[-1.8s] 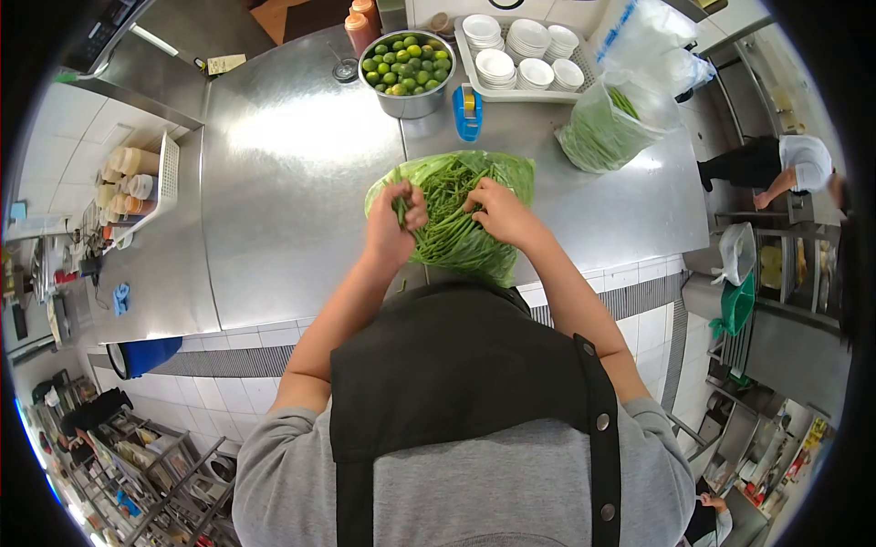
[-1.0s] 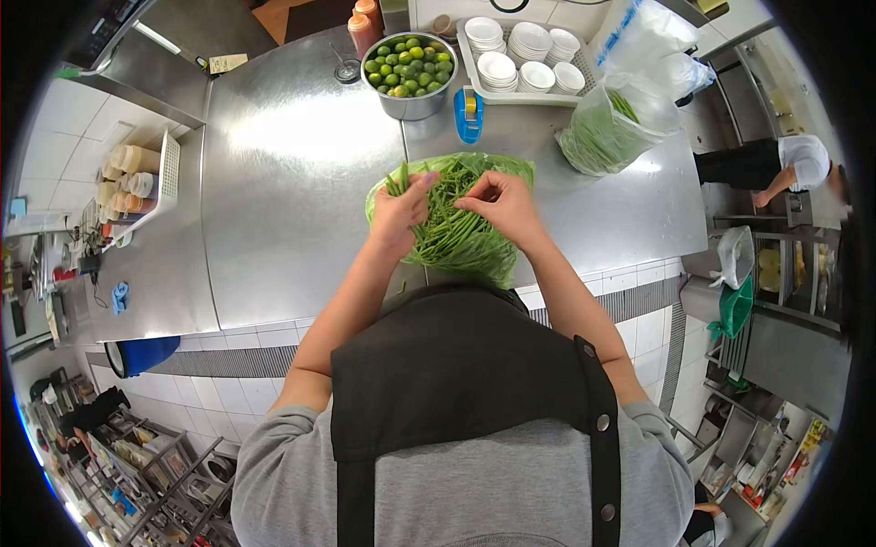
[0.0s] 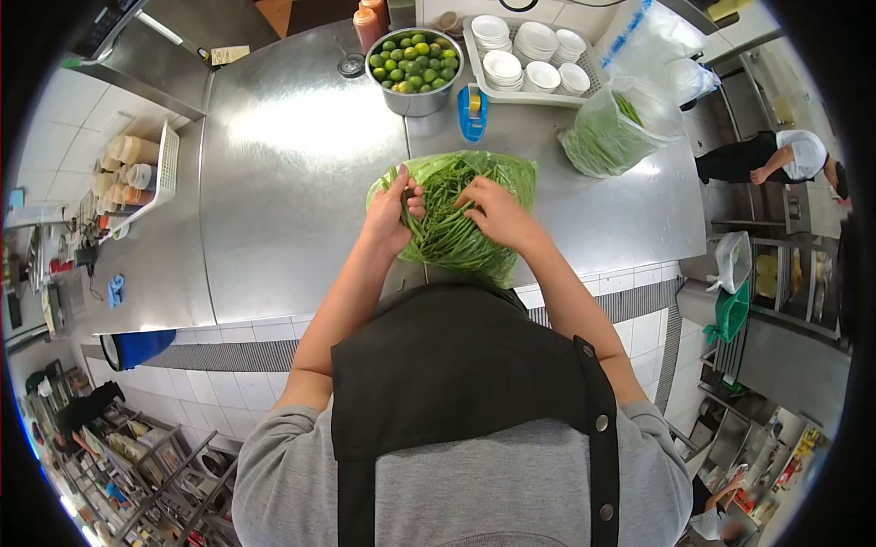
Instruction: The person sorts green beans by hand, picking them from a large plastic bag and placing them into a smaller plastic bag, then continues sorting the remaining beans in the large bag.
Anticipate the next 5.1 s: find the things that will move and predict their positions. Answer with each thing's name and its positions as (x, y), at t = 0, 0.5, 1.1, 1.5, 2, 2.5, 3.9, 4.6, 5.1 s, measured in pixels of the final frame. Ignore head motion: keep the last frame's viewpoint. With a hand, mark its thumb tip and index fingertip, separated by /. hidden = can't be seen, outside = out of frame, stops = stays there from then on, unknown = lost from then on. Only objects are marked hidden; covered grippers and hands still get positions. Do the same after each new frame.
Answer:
bunch of green beans: (404, 200) (391, 184) (418, 196) (394, 175) (398, 188) (418, 188) (381, 190) (422, 185) (406, 177)
left hand: (404, 167)/(414, 180) (411, 172)/(421, 167) (453, 210)/(448, 205) (421, 160)/(424, 159) (411, 164)/(414, 162) (454, 195)/(451, 202) (382, 160)/(385, 164) (452, 195)/(452, 191) (433, 170)/(438, 168)
right hand: (465, 215)/(464, 208) (444, 219)/(447, 211) (470, 173)/(476, 177) (454, 201)/(459, 206) (464, 181)/(464, 189) (479, 203)/(481, 200) (465, 205)/(467, 191) (461, 176)/(469, 180) (463, 193)/(464, 209)

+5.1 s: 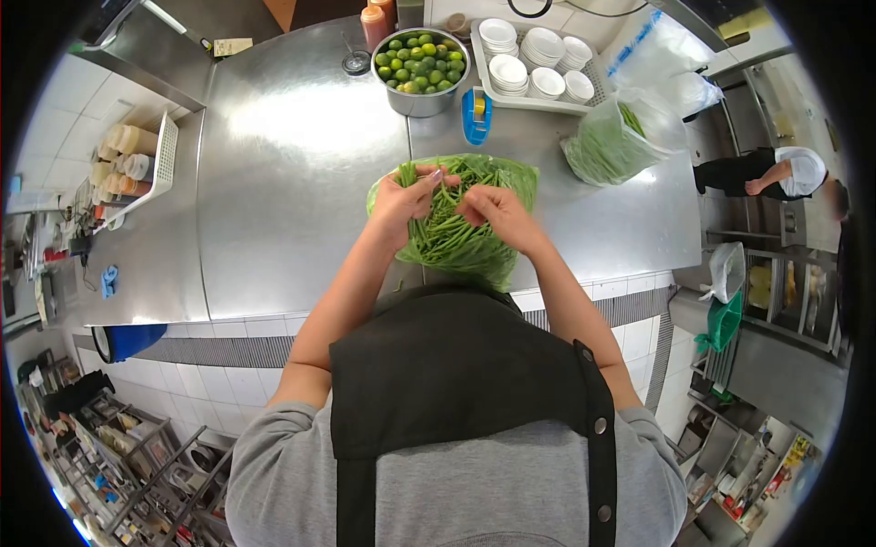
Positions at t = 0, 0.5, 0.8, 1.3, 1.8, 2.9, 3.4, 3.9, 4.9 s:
bunch of green beans: (409, 179) (409, 210) (409, 210) (426, 198) (434, 205) (394, 202) (396, 200) (419, 207) (441, 253)
left hand: (438, 173)/(442, 172) (418, 170)/(422, 172) (411, 169)/(418, 182) (461, 204)/(461, 198) (460, 209)/(464, 215) (422, 190)/(414, 196) (421, 189)/(419, 196) (423, 186)/(423, 192) (467, 246)/(458, 265)
right hand: (466, 197)/(466, 214) (475, 186)/(477, 196) (470, 207)/(472, 203) (466, 185)/(467, 179) (469, 183)/(469, 186) (454, 214)/(456, 216) (448, 212)/(450, 214) (439, 223)/(441, 222) (473, 235)/(470, 225)

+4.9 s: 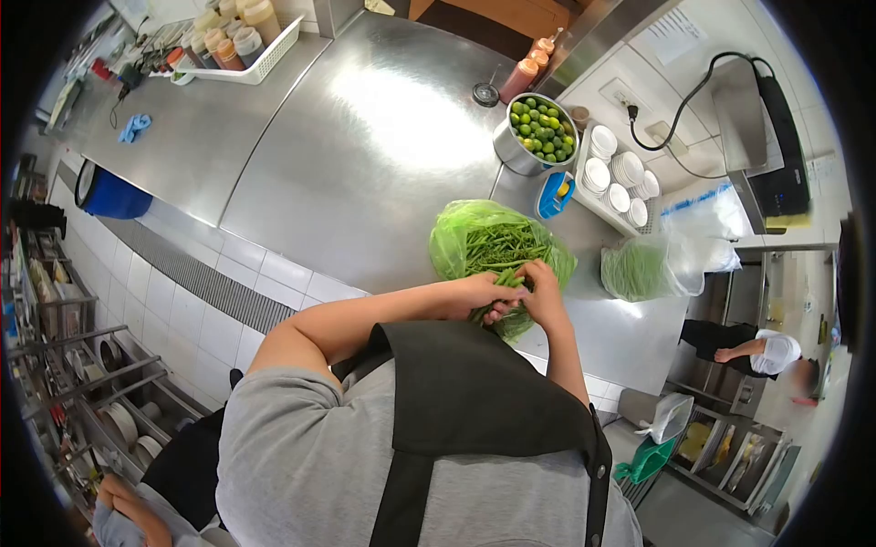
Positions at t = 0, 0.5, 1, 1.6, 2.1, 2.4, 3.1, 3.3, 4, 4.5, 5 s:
bunch of green beans: (501, 287) (510, 236) (519, 247) (486, 205) (492, 220) (480, 201) (506, 231) (508, 230) (495, 201) (486, 225) (502, 222)
left hand: (525, 291)/(509, 303) (538, 248)/(536, 253) (538, 263)/(533, 258) (500, 182)/(507, 185) (510, 197)/(513, 201) (493, 179)/(489, 187) (529, 252)/(528, 246) (531, 251)/(529, 243) (529, 208)/(522, 207) (510, 200)/(495, 218) (532, 234)/(527, 235)
right hand: (518, 287)/(521, 278) (549, 258)/(562, 240) (553, 252)/(554, 250) (517, 269)/(519, 255) (564, 249)/(564, 250) (560, 252)/(563, 257) (542, 248)/(539, 244) (541, 245)/(537, 239) (529, 249)/(532, 259) (519, 266)/(520, 260) (539, 266)/(541, 260)

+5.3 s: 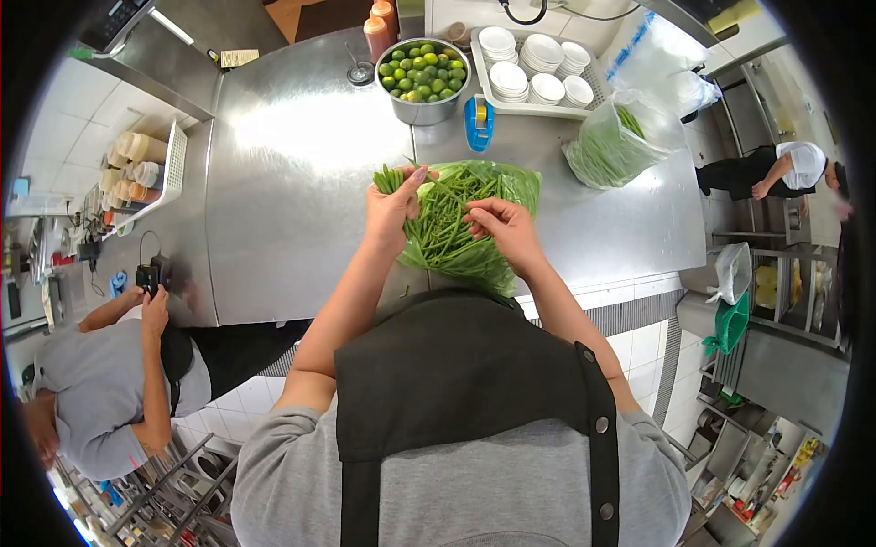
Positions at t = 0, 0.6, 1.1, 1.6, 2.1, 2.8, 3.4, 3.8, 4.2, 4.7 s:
bunch of green beans: (394, 183) (390, 182) (431, 202) (415, 200) (380, 216) (429, 216) (434, 201) (424, 203) (423, 194) (421, 194)
left hand: (422, 170)/(424, 173) (429, 179)/(424, 177) (456, 208)/(447, 204) (449, 200)/(446, 198) (384, 187)/(385, 194) (453, 214)/(439, 227) (459, 190)/(462, 189) (459, 200)/(457, 197) (460, 193)/(462, 189) (451, 186)/(451, 184)
right hand: (473, 213)/(467, 210) (465, 215)/(472, 203) (459, 190)/(465, 193) (471, 205)/(488, 205) (464, 227)/(460, 223) (464, 239)/(457, 228) (471, 215)/(466, 179) (467, 220)/(465, 183) (471, 186)/(467, 174) (475, 204)/(484, 198)

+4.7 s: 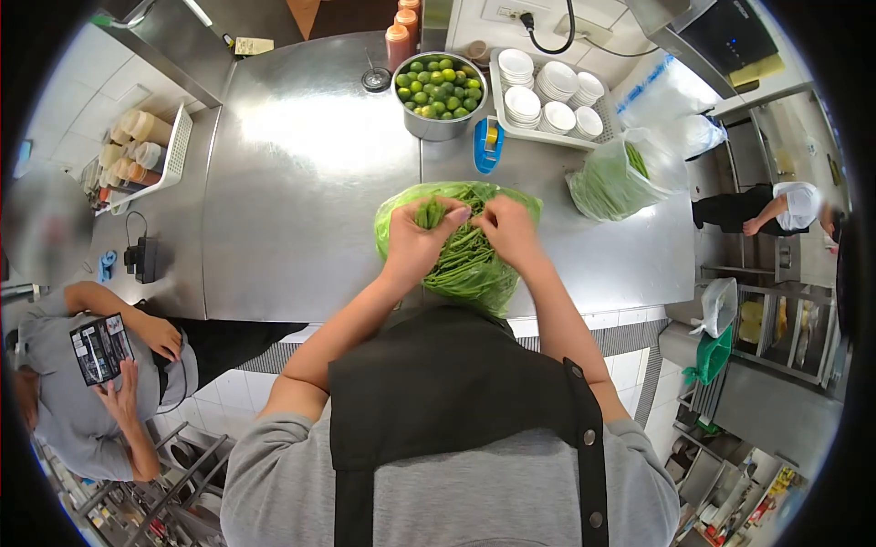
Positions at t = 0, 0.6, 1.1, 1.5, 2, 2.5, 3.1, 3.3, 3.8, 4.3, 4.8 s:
bunch of green beans: (430, 215) (393, 194) (379, 199) (397, 219) (424, 214) (437, 230) (400, 209) (392, 208) (393, 216) (414, 217) (439, 229)
left hand: (460, 210)/(460, 208) (412, 168)/(421, 163) (382, 168)/(395, 165) (404, 185)/(401, 211) (457, 215)/(457, 210) (468, 241)/(461, 239) (408, 177)/(411, 179) (404, 177)/(407, 182) (423, 216)/(412, 223) (438, 223)/(432, 217) (466, 232)/(462, 225)
right hand: (478, 227)/(487, 223) (455, 222)/(463, 224) (475, 241)/(482, 245) (473, 238)/(473, 231) (465, 221)/(472, 215) (474, 214)/(485, 218) (448, 237)/(452, 240) (451, 233)/(455, 234) (451, 255)/(469, 256) (469, 234)/(471, 221) (481, 214)/(480, 225)

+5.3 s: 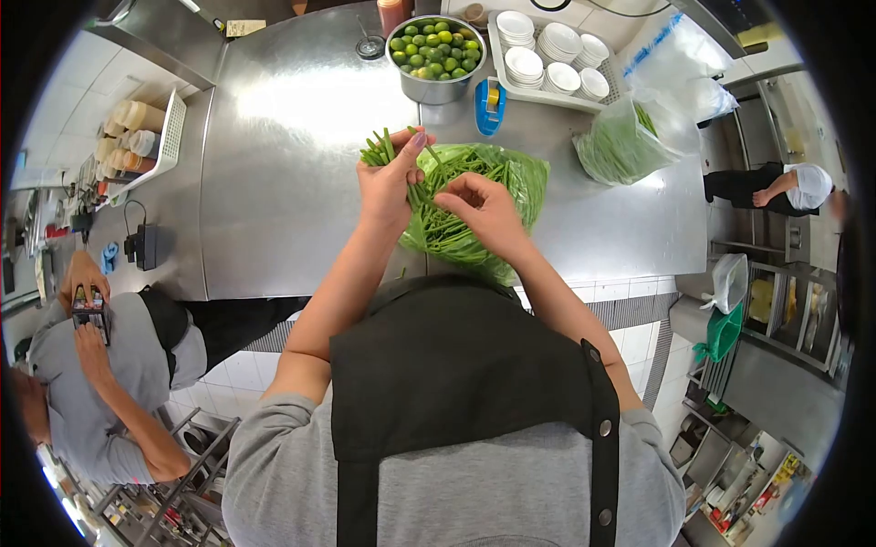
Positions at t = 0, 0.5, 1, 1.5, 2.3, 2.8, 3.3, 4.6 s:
bunch of green beans: (386, 157) (381, 175) (435, 195) (400, 165) (400, 184) (400, 191) (439, 187) (409, 175)
left hand: (420, 137)/(418, 131) (386, 144)/(386, 151) (461, 207)/(457, 199) (428, 150)/(429, 137) (402, 149)/(412, 146) (423, 167)/(424, 171) (471, 198)/(466, 194) (426, 153)/(422, 154)
right hand: (444, 198)/(446, 200) (483, 201)/(476, 195) (478, 201)/(483, 199) (491, 190)/(490, 200) (473, 205)/(472, 194) (458, 197)/(460, 195) (482, 177)/(485, 174) (460, 196)/(472, 201)

